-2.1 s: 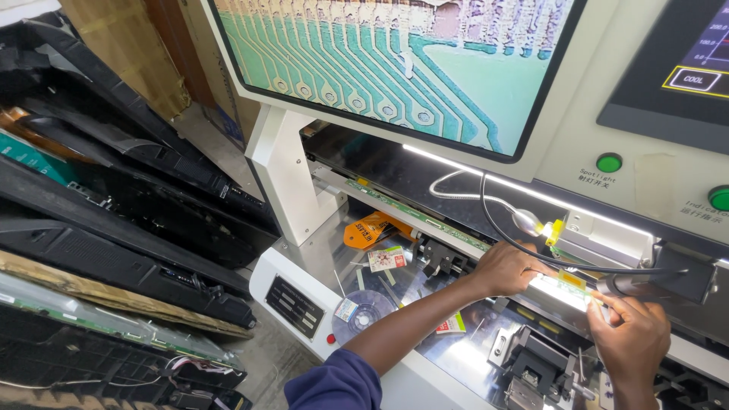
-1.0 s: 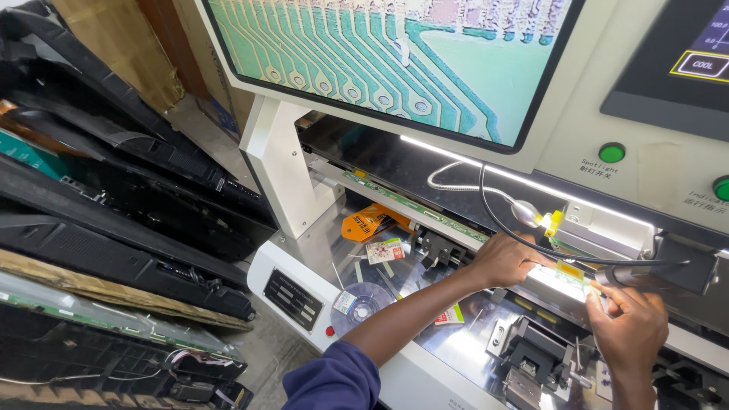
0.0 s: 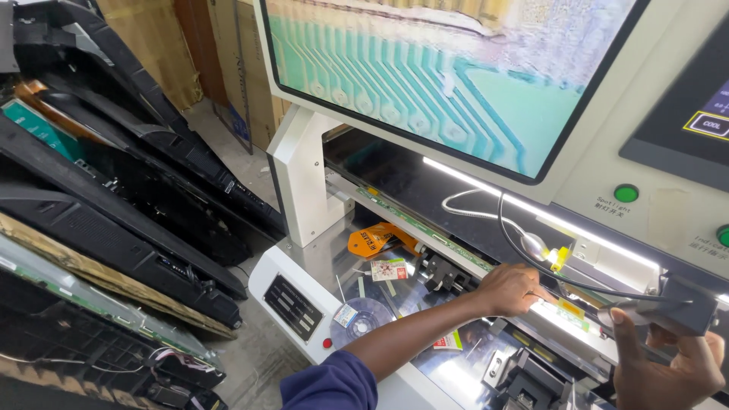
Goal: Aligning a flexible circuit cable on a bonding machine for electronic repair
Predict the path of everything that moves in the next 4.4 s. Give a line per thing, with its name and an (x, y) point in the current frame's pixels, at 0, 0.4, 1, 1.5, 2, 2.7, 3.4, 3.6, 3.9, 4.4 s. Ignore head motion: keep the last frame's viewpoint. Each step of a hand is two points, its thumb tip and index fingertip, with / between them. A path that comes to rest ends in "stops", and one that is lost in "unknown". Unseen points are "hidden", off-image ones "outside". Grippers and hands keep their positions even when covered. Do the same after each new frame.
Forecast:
microscope camera on dark sliding bracket: (667, 307) (678, 314) (680, 318) (676, 315) (676, 316) (685, 321) (670, 313) stops
right hand: (617, 306)/(645, 312) (635, 308)/(646, 325) (639, 313)/(652, 323) (633, 307)/(648, 322) (634, 309)/(647, 325) (642, 316)/(658, 323) (629, 307)/(643, 315) (629, 306)/(642, 316) stops

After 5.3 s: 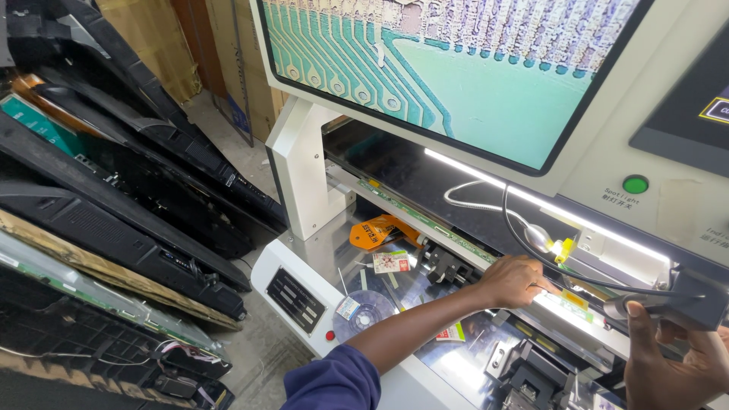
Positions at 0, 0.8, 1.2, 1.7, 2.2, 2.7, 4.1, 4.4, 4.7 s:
microscope camera on dark sliding bracket: (678, 304) (677, 304) (676, 303) (657, 292) (651, 289) stops
right hand: (635, 298)/(647, 310) (636, 297)/(647, 310) (636, 298)/(648, 306) (615, 287)/(629, 300) (610, 286)/(624, 312) (609, 285)/(624, 310) (601, 304)/(625, 316) (597, 301)/(618, 314) (595, 300)/(615, 309)

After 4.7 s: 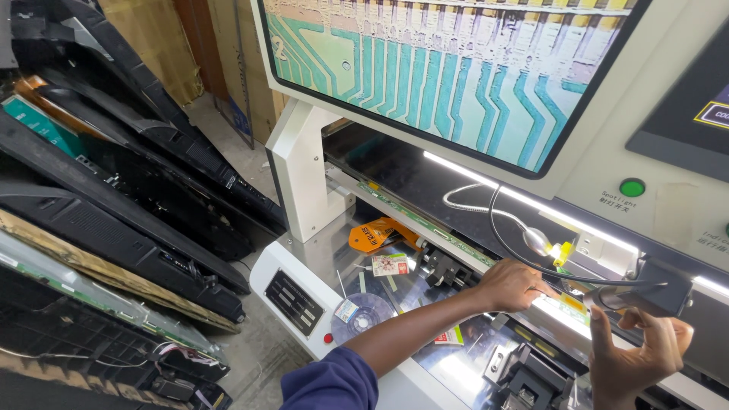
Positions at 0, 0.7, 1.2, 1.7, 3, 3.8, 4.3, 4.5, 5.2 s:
microscope camera on dark sliding bracket: (647, 293) (647, 293) (647, 293) (647, 293) (644, 289) (652, 294) (626, 280) stops
right hand: (594, 306)/(615, 315) (636, 339)/(640, 320) (639, 332)/(622, 328) (647, 338)/(619, 332) (596, 298)/(617, 305) (605, 289)/(615, 304) (582, 276)/(596, 294) stops

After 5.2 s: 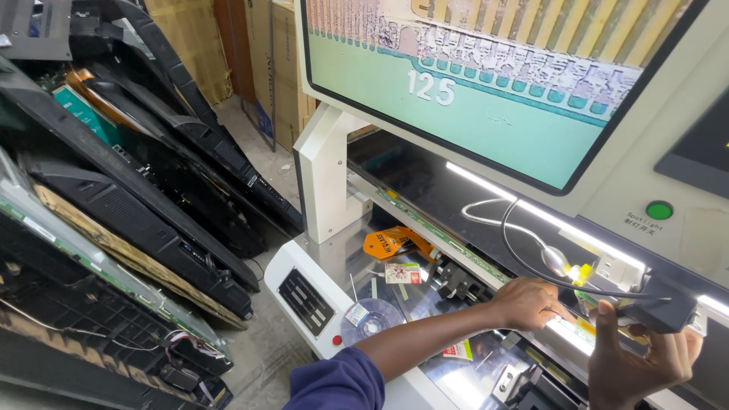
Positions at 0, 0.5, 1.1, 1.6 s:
right hand: (605, 299)/(618, 315) (626, 333)/(650, 342) (663, 356)/(639, 351) (664, 355)/(639, 350)

